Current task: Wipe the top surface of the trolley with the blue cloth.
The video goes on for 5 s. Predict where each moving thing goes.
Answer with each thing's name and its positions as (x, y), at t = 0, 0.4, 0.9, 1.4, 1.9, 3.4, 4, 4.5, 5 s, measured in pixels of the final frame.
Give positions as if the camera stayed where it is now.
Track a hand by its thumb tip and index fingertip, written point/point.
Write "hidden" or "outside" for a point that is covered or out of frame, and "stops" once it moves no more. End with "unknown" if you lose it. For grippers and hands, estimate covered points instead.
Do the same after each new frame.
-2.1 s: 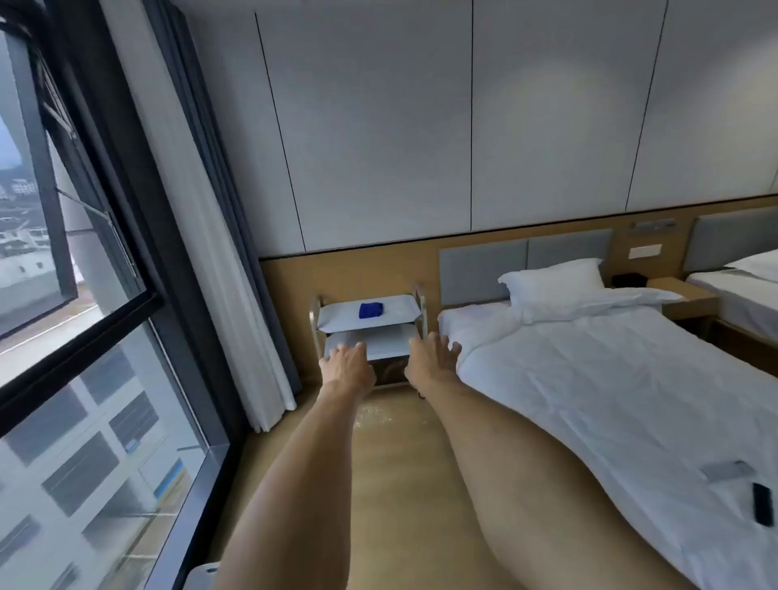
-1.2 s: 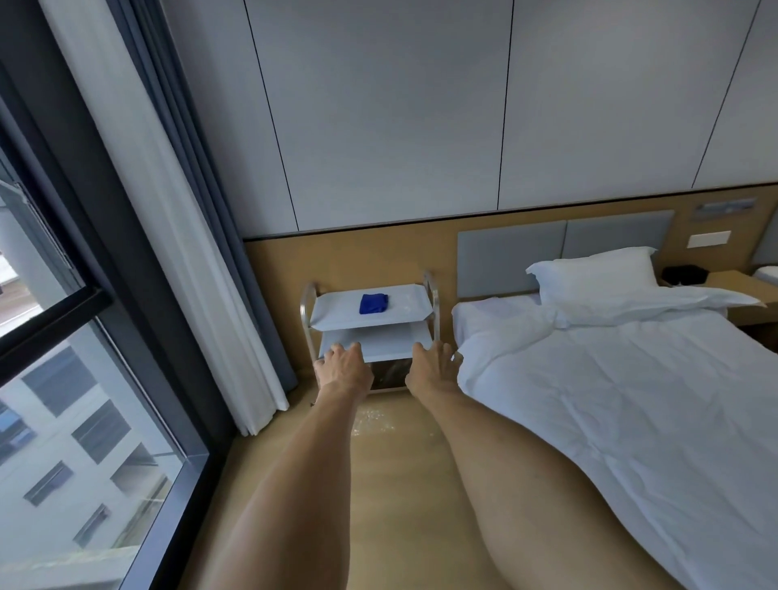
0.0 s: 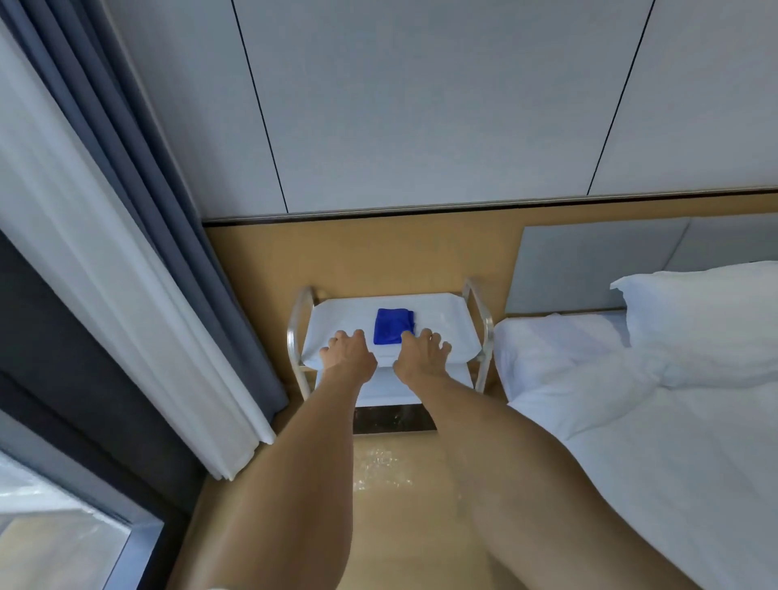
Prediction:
blue cloth: (393, 325) (393, 325) (393, 325) (393, 325) (394, 324) (347, 321) (326, 343) (329, 309) (326, 322)
left hand: (363, 353)/(357, 338) (352, 297)/(350, 292) (358, 278)/(357, 276) (361, 301)/(359, 299) (317, 295)/(308, 283) (303, 287)/(298, 285) stops
right hand: (401, 361)/(407, 345) (390, 301)/(391, 292) (388, 278)/(390, 276) (384, 314)/(388, 304) (382, 326)/(391, 318) (338, 321)/(343, 315) (314, 347)/(319, 338) (316, 312)/(321, 307) (312, 322)/(318, 318)

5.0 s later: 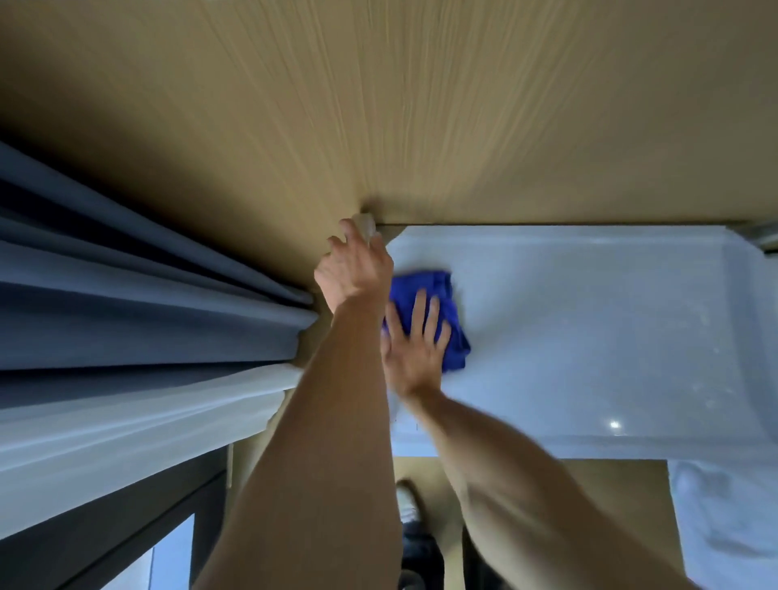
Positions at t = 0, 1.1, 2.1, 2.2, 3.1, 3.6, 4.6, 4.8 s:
blue cloth: (421, 320) (430, 342) (436, 261) (468, 262) (484, 364) (603, 285) (592, 260) (598, 382)
left hand: (368, 234)/(341, 229) (376, 231)/(338, 214) (381, 234)/(357, 238) (380, 235)/(357, 239) (373, 245)/(361, 224) (492, 307)/(459, 284) (493, 316)/(468, 288) (494, 318)/(469, 290)
right hand: (387, 329)/(397, 304) (406, 358)/(416, 330) (413, 274)/(414, 242) (446, 274)/(447, 242) (466, 396)/(461, 363) (580, 290)/(592, 266) (566, 271)/(573, 247) (571, 389)/(576, 358)

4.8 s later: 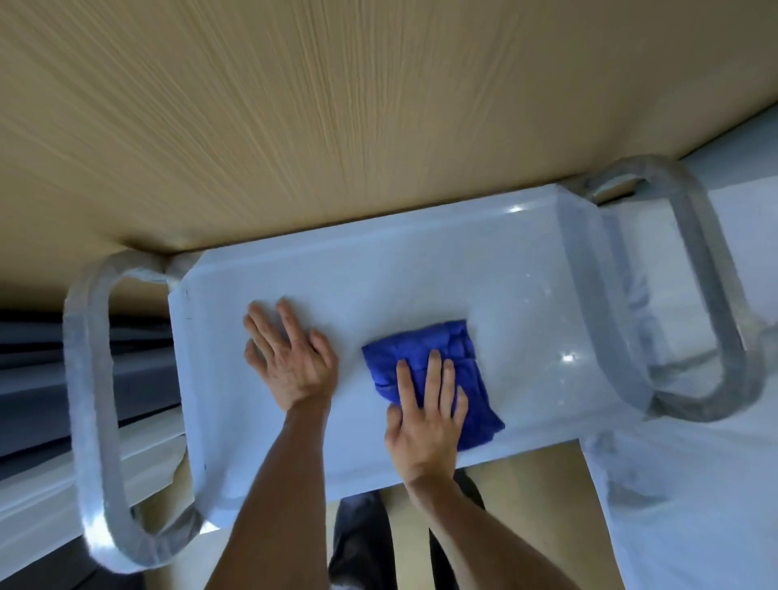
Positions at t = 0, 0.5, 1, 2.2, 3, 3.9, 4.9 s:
blue cloth: (432, 384) (431, 266) (477, 361) (535, 229) (561, 247) (571, 217) (568, 245)
left hand: (311, 336)/(280, 309) (312, 336)/(281, 306) (388, 277)/(370, 254) (394, 271)/(372, 254) (396, 270)/(373, 252) (393, 273)/(372, 255) (301, 296)/(270, 274)
right hand: (402, 400)/(407, 362) (405, 286)/(413, 257) (451, 365)/(460, 333) (504, 232)/(519, 207) (528, 253)/(546, 228) (530, 210)/(558, 194) (538, 244)/(568, 221)

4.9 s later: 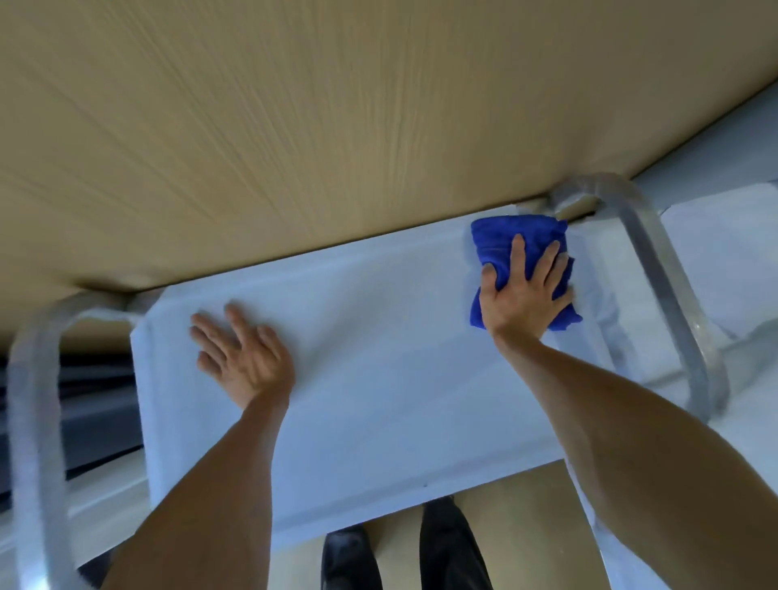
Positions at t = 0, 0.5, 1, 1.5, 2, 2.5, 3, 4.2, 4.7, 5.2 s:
blue cloth: (523, 271) (385, 278) (385, 305) (252, 312) (253, 305) (216, 341) (228, 378) (394, 433) (631, 391) (472, 411)
left hand: (258, 333)/(228, 312) (253, 335)/(231, 313) (43, 376)/outside (59, 391)/(45, 378) (63, 322)/(59, 342) (74, 316)/(30, 306) (84, 314)/(37, 292) (299, 387)/(276, 353) (374, 402)/(312, 366) (386, 394)/(305, 368)
right hand: (494, 272)/(523, 247) (347, 277)/(369, 258) (357, 304)/(384, 276) (219, 323)/(224, 290) (235, 321)/(236, 293) (180, 383)/(184, 358) (196, 414)/(192, 383) (370, 455)/(372, 419) (611, 398)/(620, 369) (455, 439)/(454, 398)

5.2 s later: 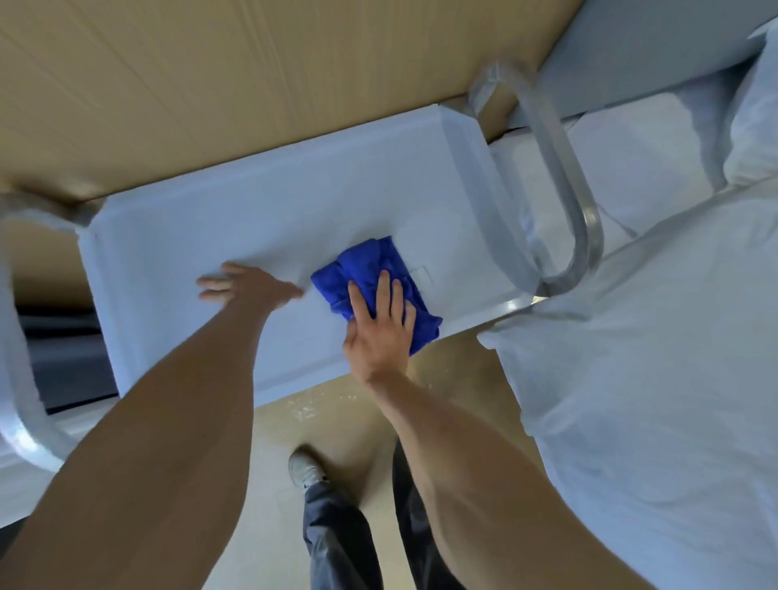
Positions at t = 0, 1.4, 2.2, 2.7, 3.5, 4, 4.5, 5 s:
blue cloth: (376, 296) (446, 134) (432, 262) (437, 138) (437, 178) (462, 174) (477, 178) (487, 126)
left hand: (295, 286)/(216, 266) (335, 255)/(243, 239) (347, 231)/(255, 202) (355, 234)/(264, 200) (365, 232)/(278, 197) (365, 223)/(280, 187) (432, 178)/(367, 141) (419, 177)/(365, 139)
right hand: (360, 320)/(360, 286) (417, 133)/(433, 109) (413, 268)/(416, 246) (399, 144)/(414, 118) (412, 187)/(423, 163) (437, 176)/(450, 153) (455, 180)/(462, 160) (466, 126)/(477, 108)

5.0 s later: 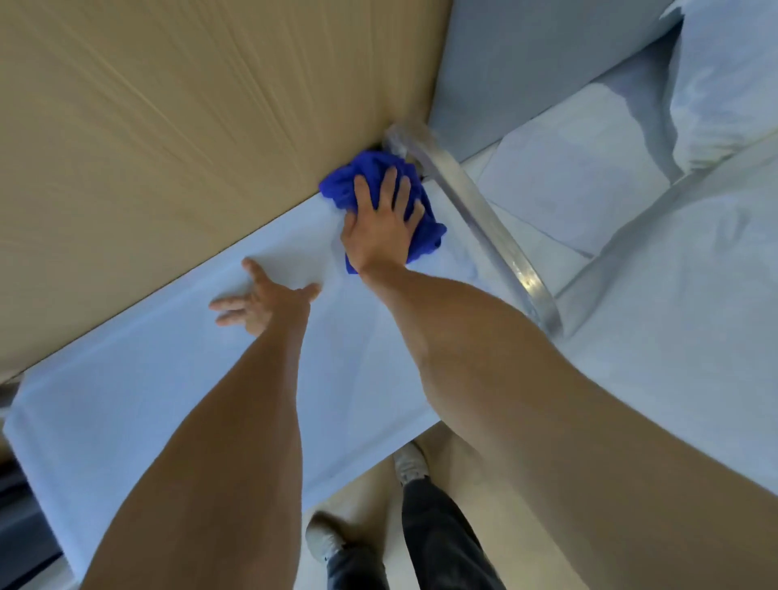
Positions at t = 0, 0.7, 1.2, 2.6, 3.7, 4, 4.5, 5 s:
blue cloth: (382, 208) (475, 371) (347, 227) (162, 345) (57, 423) (134, 574) (102, 377) (204, 457)
left hand: (318, 287)/(247, 262) (290, 324)/(244, 297) (234, 381)/(139, 361) outside outside outside outside outside
right hand: (356, 217)/(366, 189) (451, 371)/(467, 341) (310, 233)/(324, 207) (122, 381)/(134, 335) (38, 473)/(21, 445) outside (91, 403)/(80, 372) (189, 476)/(184, 443)

